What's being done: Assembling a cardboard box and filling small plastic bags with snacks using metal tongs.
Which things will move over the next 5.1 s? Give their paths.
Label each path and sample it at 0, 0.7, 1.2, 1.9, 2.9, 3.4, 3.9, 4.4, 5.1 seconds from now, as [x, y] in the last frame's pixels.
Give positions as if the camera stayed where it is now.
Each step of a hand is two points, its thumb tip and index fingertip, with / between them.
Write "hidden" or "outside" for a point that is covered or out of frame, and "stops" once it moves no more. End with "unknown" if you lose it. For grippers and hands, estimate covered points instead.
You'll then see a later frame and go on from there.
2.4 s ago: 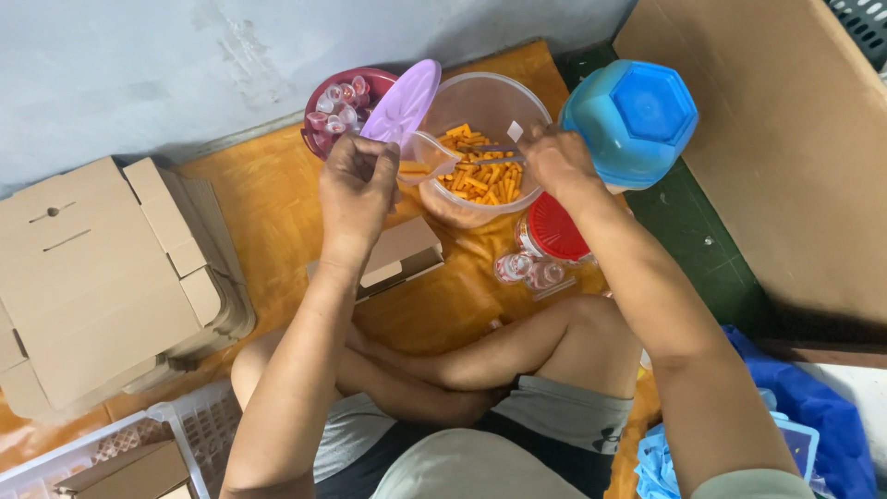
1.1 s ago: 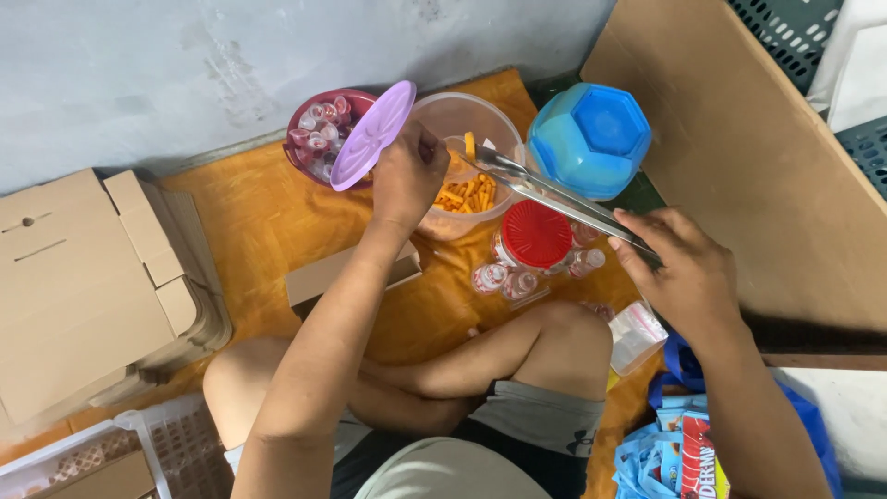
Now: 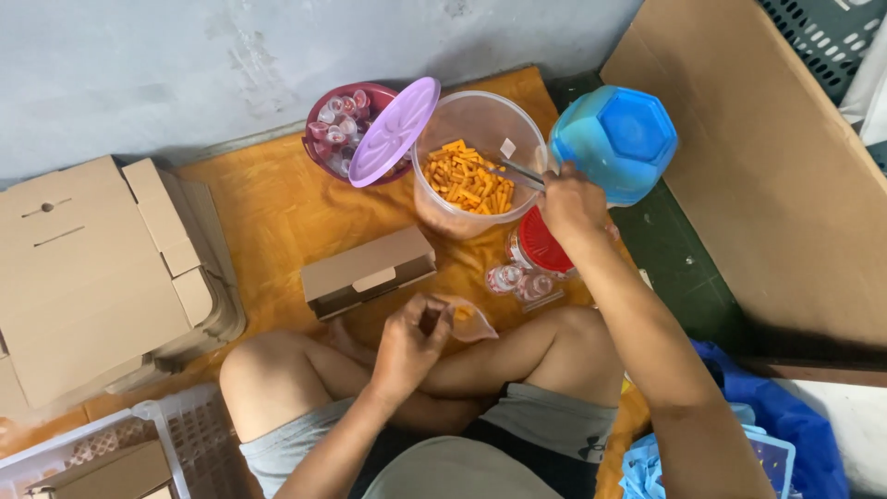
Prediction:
metal tongs: [524, 172] [506, 157] [555, 165] [583, 211] [505, 165] [491, 166] [517, 157] [598, 164] [600, 197]
small clear zip bag of orange snacks: [466, 320] [447, 329] [453, 224] [486, 173] [413, 263] [422, 271] [429, 244] [464, 172] [460, 141]
left hand: [451, 315]/[445, 315] [433, 324]/[433, 325] [434, 214]/[426, 217] [465, 158]/[461, 163] [391, 254]/[389, 259] [402, 263]/[401, 266] [403, 235]/[403, 240] [439, 153]/[434, 156] [431, 115]/[428, 120]
right hand: [540, 197]/[549, 182] [522, 174]/[528, 163] [598, 210]/[596, 187] [642, 257]/[646, 224] [522, 182]/[525, 167] [519, 167]/[514, 163] [540, 181]/[545, 166] [638, 227]/[650, 199] [640, 253]/[655, 217]

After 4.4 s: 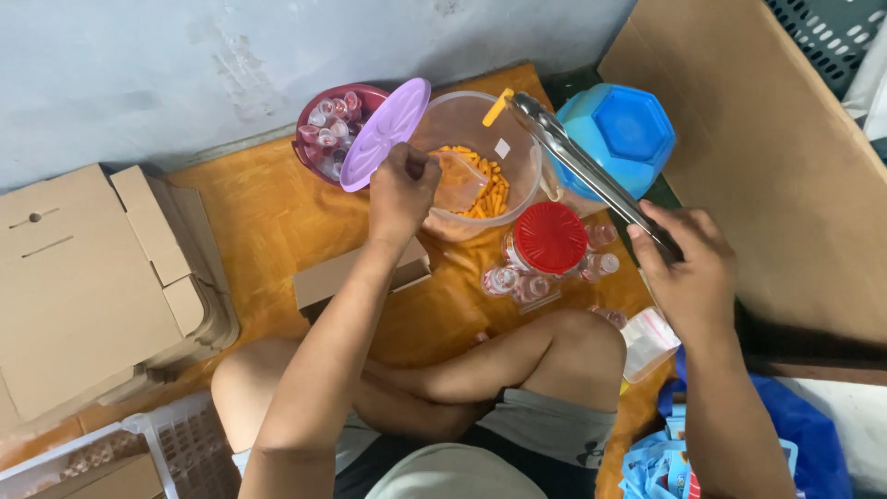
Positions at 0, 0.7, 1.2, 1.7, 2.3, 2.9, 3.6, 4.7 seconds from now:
metal tongs: [592, 175] [595, 209] [559, 196] [509, 169] [495, 173] [494, 171] [508, 159] [590, 202]
small clear zip bag of orange snacks: [457, 183] [453, 153] [440, 221] [399, 317] [421, 330] [424, 331] [419, 295] [479, 176]
left hand: [432, 165]/[428, 168] [423, 127]/[420, 132] [413, 214]/[407, 217] [382, 310]/[375, 316] [403, 324]/[398, 330] [405, 325]/[400, 331] [403, 287]/[397, 291] [457, 145]/[453, 152]
right hand: [634, 237]/[645, 210] [636, 265]/[650, 229] [586, 234]/[593, 209] [522, 187]/[530, 171] [520, 176]/[517, 171] [521, 172]/[518, 172] [537, 178]/[533, 164] [643, 250]/[648, 222]

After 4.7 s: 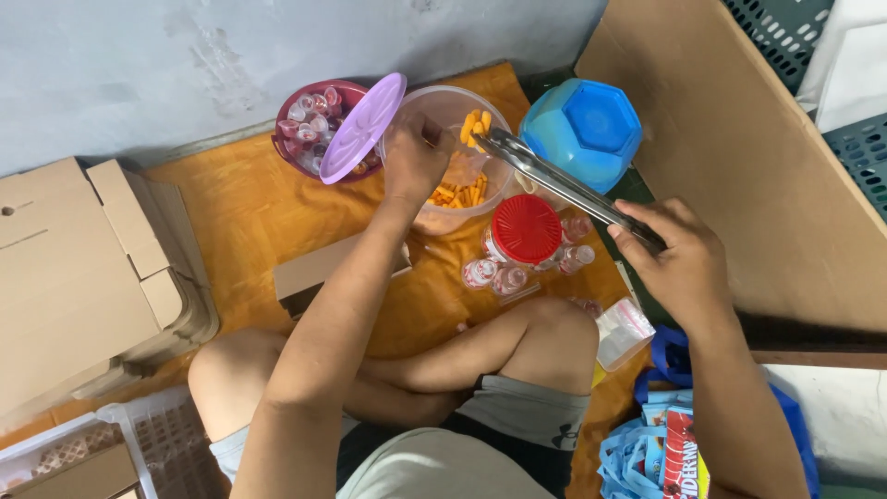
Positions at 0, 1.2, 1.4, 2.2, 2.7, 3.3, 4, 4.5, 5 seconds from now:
metal tongs: [565, 189] [597, 188] [597, 184] [519, 212] [612, 222] [373, 127] [353, 138] [433, 162] [464, 123]
small clear zip bag of orange snacks: [462, 166] [460, 170] [453, 196] [405, 253] [388, 338] [415, 357] [418, 356] [414, 358] [410, 358]
round purple lid: [363, 128] [363, 128] [363, 128] [363, 128] [363, 128] [363, 128] [382, 100] [452, 148] [452, 146]
left hand: [440, 136]/[436, 142] [434, 142]/[430, 141] [433, 157]/[428, 155] [377, 217]/[373, 226] [359, 315]/[360, 323] [390, 346]/[393, 346] [393, 338]/[396, 341] [390, 340]/[392, 345] [386, 341]/[390, 345]
right hand: [616, 234]/[620, 207] [640, 244]/[651, 214] [635, 246]/[646, 218] [533, 265]/[526, 262] [621, 274]/[634, 264] [414, 185]/[425, 146] [420, 173]/[413, 153] [453, 217]/[459, 208] [484, 176]/[495, 156]

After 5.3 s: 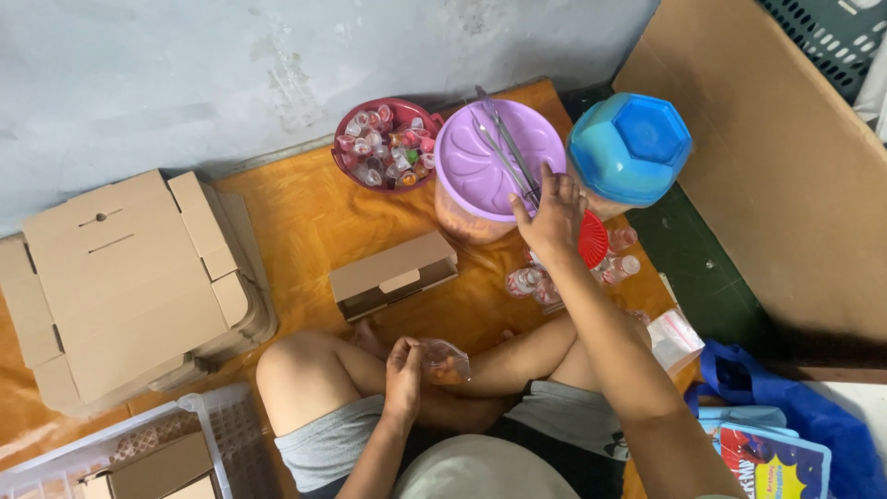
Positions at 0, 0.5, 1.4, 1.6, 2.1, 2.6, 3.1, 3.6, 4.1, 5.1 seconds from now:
small clear zip bag of orange snacks: [443, 363] [466, 329] [481, 317] [478, 330] [474, 328] [477, 354] [465, 332] [424, 297] [386, 292] [364, 295]
left hand: [419, 347]/[421, 352] [431, 291]/[436, 310] [444, 276]/[446, 278] [454, 297]/[453, 298] [445, 305]/[447, 306] [473, 348]/[471, 346] [422, 329]/[395, 298] [340, 293]/[337, 287] [345, 300]/[342, 285] [343, 292]/[340, 281]
right hand: [513, 196]/[547, 161] [485, 319]/[489, 311] [502, 309]/[507, 306] [509, 299]/[509, 293] [503, 304]/[509, 305] [492, 351]/[489, 327] [481, 323]/[486, 320] [448, 289]/[449, 292] [405, 276]/[409, 266] [363, 301]/[364, 298]

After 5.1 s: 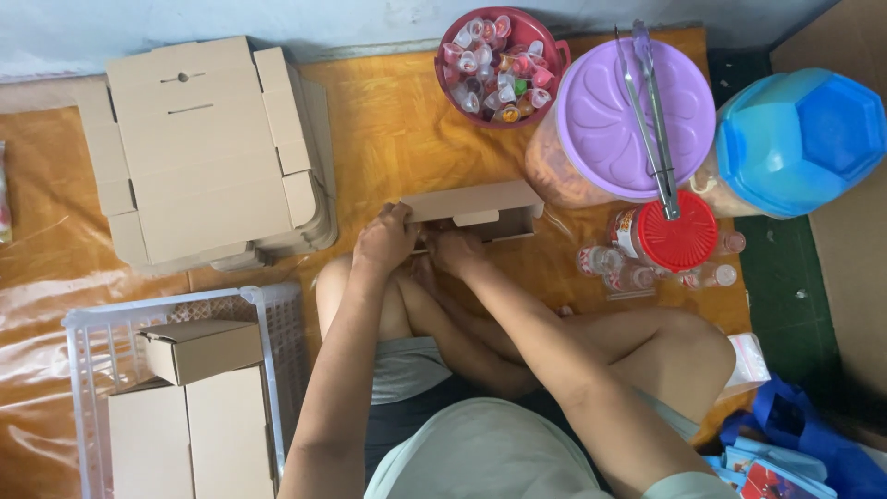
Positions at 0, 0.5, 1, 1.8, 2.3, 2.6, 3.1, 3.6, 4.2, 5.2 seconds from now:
small empty clear zip bag: hidden hidden hidden hidden hidden hidden [715, 360] [719, 362] [720, 363] [655, 338]
narrow open cardboard box: [470, 216] [469, 215] [469, 216] [464, 221] [458, 215] [463, 219] [461, 224] [454, 226] [454, 226] [477, 225]
left hand: [411, 227]/[409, 215] [409, 227]/[409, 214] [409, 229]/[407, 216] [410, 236]/[404, 218] [409, 241]/[399, 210] [413, 241]/[398, 209] [393, 235]/[385, 215] [383, 232]/[381, 224] [382, 235]/[382, 226] [563, 321]/[564, 259]
right hand: [427, 242]/[427, 238] [410, 243]/[415, 238] [411, 244]/[416, 232] [449, 290]/[445, 279] [632, 173]/[681, 142] [656, 174]/[700, 151] [724, 368]/[739, 365] [708, 371]/[728, 363] [711, 367]/[725, 365] [679, 368]/[680, 356]

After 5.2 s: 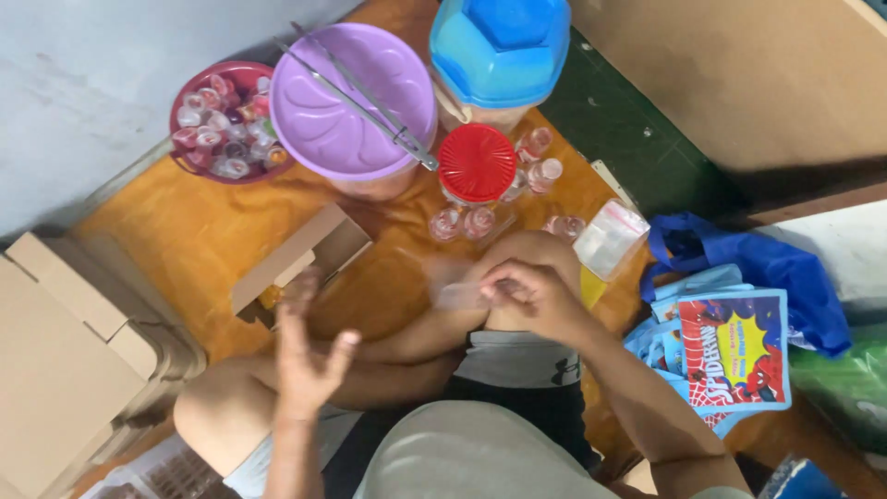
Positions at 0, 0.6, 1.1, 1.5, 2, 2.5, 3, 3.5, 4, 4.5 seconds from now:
metal tongs: [364, 100] [364, 100] [364, 100] [364, 100] [364, 100] [364, 100] [364, 100] [364, 100] [364, 100] [348, 77]
small empty clear zip bag: [457, 286] [372, 305] [358, 306] [369, 304] [360, 314] [356, 310] [345, 306] [364, 310] [368, 322] [369, 322]
left hand: [355, 330]/[311, 280] [339, 320]/[313, 313] [386, 318]/[376, 312] [387, 316]/[390, 312] [386, 314]/[387, 317] [389, 319]/[381, 328] [367, 312]/[355, 302] [375, 317]/[369, 306] [357, 320]/[353, 316] [350, 315]/[344, 319]
right hand: [491, 298]/[486, 288] [406, 296]/[402, 285] [395, 320]/[394, 311] [399, 330]/[398, 321] [397, 321]/[392, 312] [398, 303]/[398, 301] [390, 321]/[379, 310] [392, 305]/[387, 299] [369, 256]/[376, 230] [383, 125]/[391, 90]

